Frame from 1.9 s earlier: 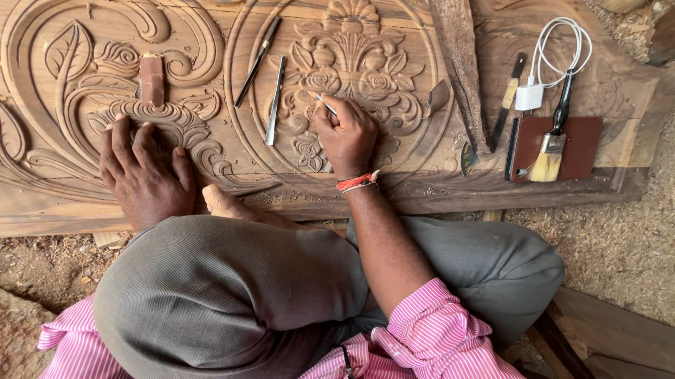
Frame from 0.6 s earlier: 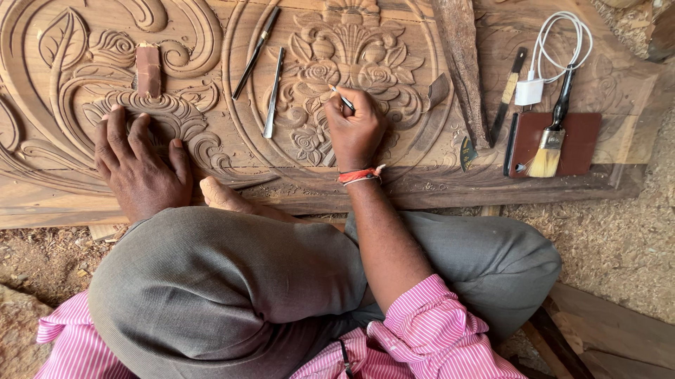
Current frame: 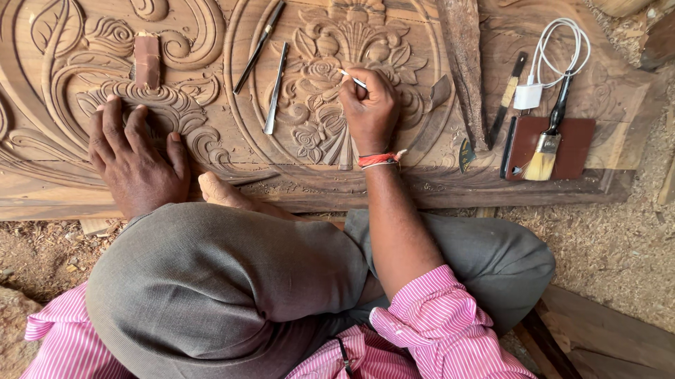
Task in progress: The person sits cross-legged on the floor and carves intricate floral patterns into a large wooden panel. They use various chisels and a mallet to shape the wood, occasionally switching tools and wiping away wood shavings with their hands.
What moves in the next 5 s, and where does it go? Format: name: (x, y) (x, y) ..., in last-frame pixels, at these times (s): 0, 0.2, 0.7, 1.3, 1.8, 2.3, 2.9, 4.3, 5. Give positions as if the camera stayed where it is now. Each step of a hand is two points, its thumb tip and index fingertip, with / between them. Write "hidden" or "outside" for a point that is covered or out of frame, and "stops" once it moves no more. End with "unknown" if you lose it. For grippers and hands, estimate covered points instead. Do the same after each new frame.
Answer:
small flat metal scraper blade: (353, 79) (347, 84) (349, 76) (370, 73) (368, 81) (355, 66) (340, 70) (349, 69) (333, 69)
left hand: (172, 141)/(143, 116) (171, 140)/(143, 115) (169, 142)/(141, 115) (238, 82)/(266, 25) (372, 198)/(356, 164) (370, 176)/(360, 130) stops
right hand: (349, 81)/(350, 71) (344, 81)/(344, 76) (347, 76)/(347, 68) (368, 78)/(367, 69) (370, 84)/(362, 81) (350, 69)/(349, 62) (339, 73)/(336, 62) (345, 71)/(343, 64) (331, 72)/(327, 63)

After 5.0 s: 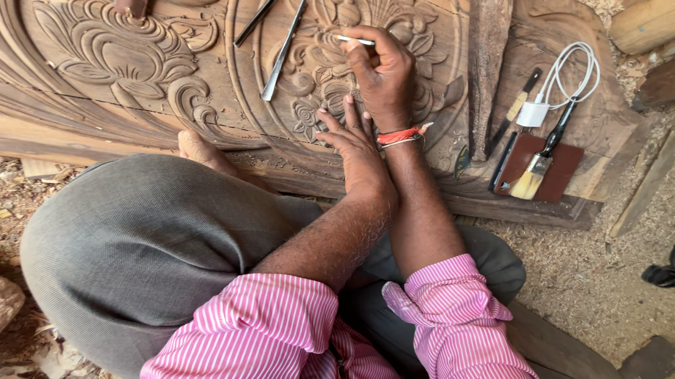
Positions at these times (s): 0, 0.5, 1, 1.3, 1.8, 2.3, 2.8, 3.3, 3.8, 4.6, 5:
right hand: (353, 43)/(351, 31) (339, 45)/(338, 36) (340, 46)/(339, 39) (353, 45)/(350, 40) (353, 46)/(351, 41) (353, 38)/(353, 31) (345, 40)/(345, 34) (348, 44)/(348, 41) (352, 39)/(352, 34) (354, 41)/(353, 36) (359, 37)/(359, 36)

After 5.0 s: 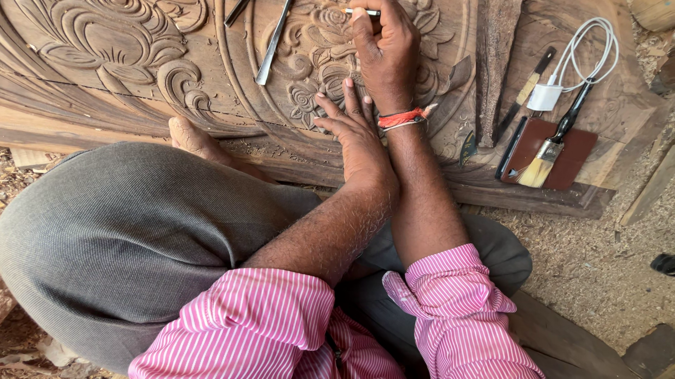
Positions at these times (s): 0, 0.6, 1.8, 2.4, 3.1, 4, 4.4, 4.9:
right hand: (358, 9)/(358, 8) (358, 15)/(356, 12) (354, 14)/(354, 11) (357, 13)/(359, 10) (369, 12)/(368, 11) (364, 10)/(365, 8) (363, 12)/(362, 10) (347, 13)/(345, 3)

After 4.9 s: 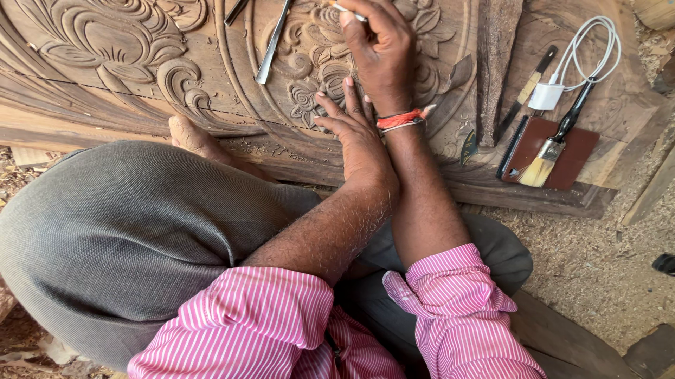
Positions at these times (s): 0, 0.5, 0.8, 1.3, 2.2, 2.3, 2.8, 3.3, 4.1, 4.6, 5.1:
small flat metal scraper blade: (350, 13) (352, 9) (352, 8) outside (401, 121) (401, 115) stops
slim black chisel: (236, 9) (236, 9) (236, 9) (236, 9) (236, 9) (236, 9) (236, 9) (236, 9) outside outside outside
silver gouge with flared tip: (274, 38) (274, 38) (274, 38) (274, 38) (274, 38) (274, 38) (274, 38) (274, 38) (274, 38) (300, 25) (412, 108)
left hand: (365, 145)/(361, 91) (357, 143)/(358, 89) (363, 140)/(361, 88) (380, 146)/(373, 88) (297, 41)/(282, 47) (268, 58)/(250, 54) (315, 64)/(313, 60) (324, 124)/(298, 98) outside outside (280, 7)/outside
right hand: (345, 13)/(344, 3) (348, 8)/(345, 2) (348, 6)/outside (400, 5)/outside (402, 128)/(410, 125) (399, 126)/(406, 122) (384, 149)/(385, 143) (325, 210)/(336, 203) (325, 193)/(323, 186) (296, 80)/(298, 70) (436, 143)/(436, 133)

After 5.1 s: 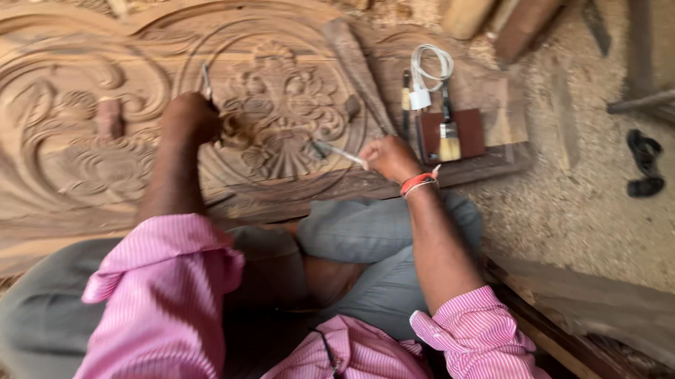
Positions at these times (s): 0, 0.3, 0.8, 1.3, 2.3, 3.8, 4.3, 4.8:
slim black chisel: (208, 88) (252, 109) (316, 139) (372, 166) stops
folded reddish sandpaper strip: (110, 119) (110, 119) (110, 119) (110, 119) (126, 115) hidden hidden hidden
brown sandpaper scrap with green and yellow back: (351, 106) (351, 106) (351, 106) (353, 110) (357, 118) (353, 129) stops
left hand: (218, 123)/(215, 121) (245, 159)/(247, 156) (333, 179)/(324, 178) (305, 180)/(301, 177) (141, 122)/(100, 119) (168, 156)/(154, 112) (170, 155)/(154, 108) (181, 156)/(161, 109)
right hand: (363, 164)/(360, 158) (391, 152)/(386, 150) (384, 122)/(383, 116) (366, 136)/(346, 114) (359, 130)/(360, 126) (247, 130)/(255, 129) stops

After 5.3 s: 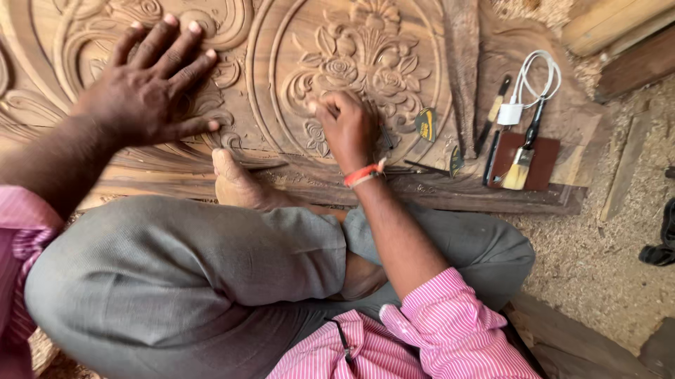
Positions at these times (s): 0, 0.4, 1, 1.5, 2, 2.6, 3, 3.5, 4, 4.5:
folded reddish sandpaper strip: hidden (359, 151) (295, 102) hidden hidden hidden hidden hidden hidden hidden
left hand: (217, 129)/(217, 48) (285, 122)/(279, 105) (304, 106)/(292, 106) (312, 107)/(296, 113) (311, 113)/(299, 118) (309, 104)/(294, 111) (300, 98)/(287, 103) (307, 103)/(295, 103) (309, 110)/(295, 113) (290, 117)/(275, 123)
right hand: (312, 106)/(325, 111) (366, 137)/(361, 138) (386, 123)/(377, 129) (377, 113)/(373, 114) (361, 117)/(359, 120) (354, 116)/(351, 118) (350, 117)/(348, 116) (344, 132)/(334, 112) (342, 136)/(334, 120) (372, 160)/(380, 154)

